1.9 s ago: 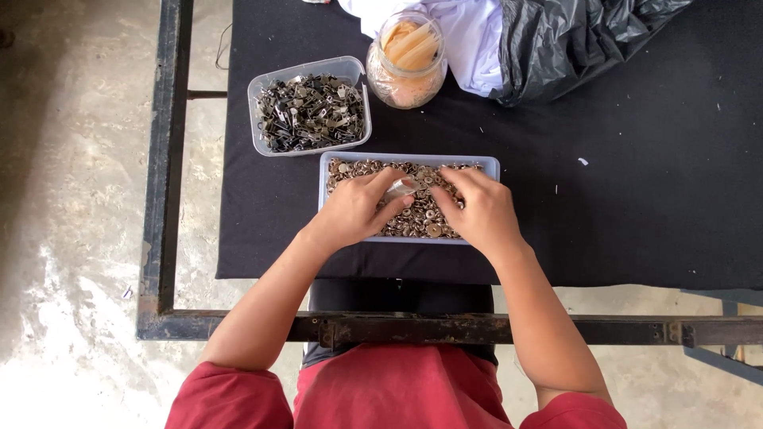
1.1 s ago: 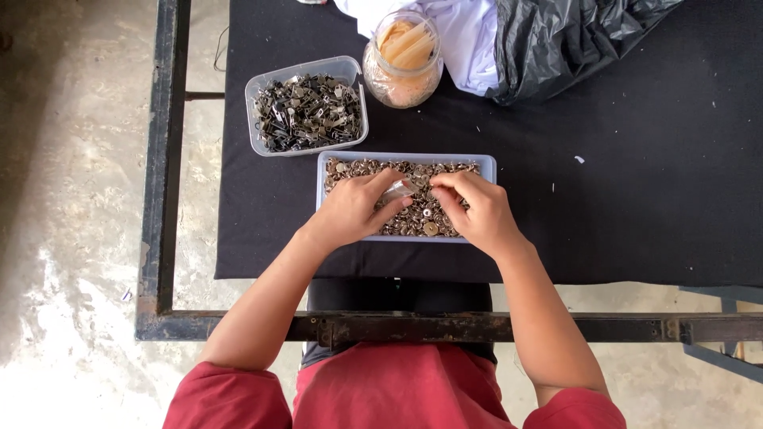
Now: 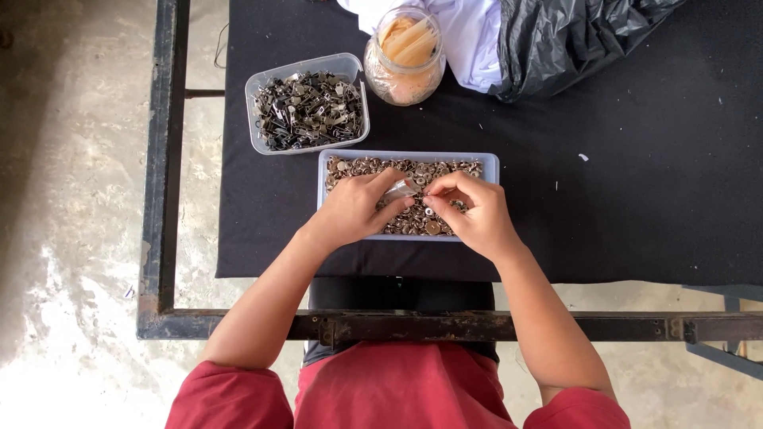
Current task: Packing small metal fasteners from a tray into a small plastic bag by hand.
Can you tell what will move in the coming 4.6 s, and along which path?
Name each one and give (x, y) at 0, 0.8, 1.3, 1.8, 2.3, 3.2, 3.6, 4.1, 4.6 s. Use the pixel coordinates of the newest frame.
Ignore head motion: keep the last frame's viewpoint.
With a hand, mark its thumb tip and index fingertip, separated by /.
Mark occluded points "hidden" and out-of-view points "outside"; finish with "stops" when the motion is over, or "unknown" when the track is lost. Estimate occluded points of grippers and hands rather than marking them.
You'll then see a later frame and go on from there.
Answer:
small clear plastic bag: (399, 189) (392, 219) (393, 223) (398, 226) (407, 223) (409, 203) (408, 198) stops
small silver metal fastener: (424, 197) (412, 205) (411, 208) (411, 205) (415, 203) (413, 200) hidden hidden hidden
left hand: (409, 202)/(406, 182) (408, 213)/(409, 206) (409, 218)/(408, 208) (413, 218)/(408, 207) (418, 217)/(410, 204) (403, 221)/(418, 182) (407, 206)/(416, 184) (403, 199)/(415, 175) (405, 199)/(417, 175)
right hand: (427, 200)/(428, 191) (418, 208)/(417, 200) (414, 214)/(414, 201) (413, 210)/(416, 199) (414, 207)/(417, 199) (419, 203)/(414, 196) (428, 200)/(428, 181) (491, 204)/(506, 197) (477, 188)/(447, 170)

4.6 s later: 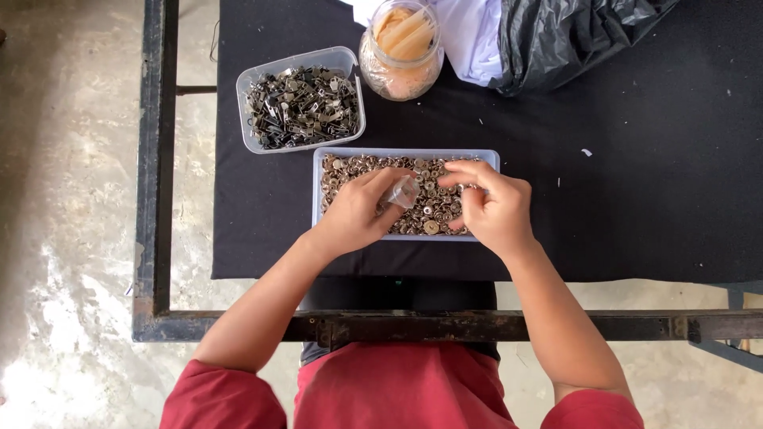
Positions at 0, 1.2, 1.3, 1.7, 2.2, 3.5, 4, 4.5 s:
right hand: (477, 187)/(445, 169) (426, 195)/(424, 189) (433, 189)/(426, 180) (437, 189)/(423, 180) (434, 191)/(419, 192) (434, 184)/(427, 179) (427, 193)/(422, 184) (437, 186)/(431, 182)

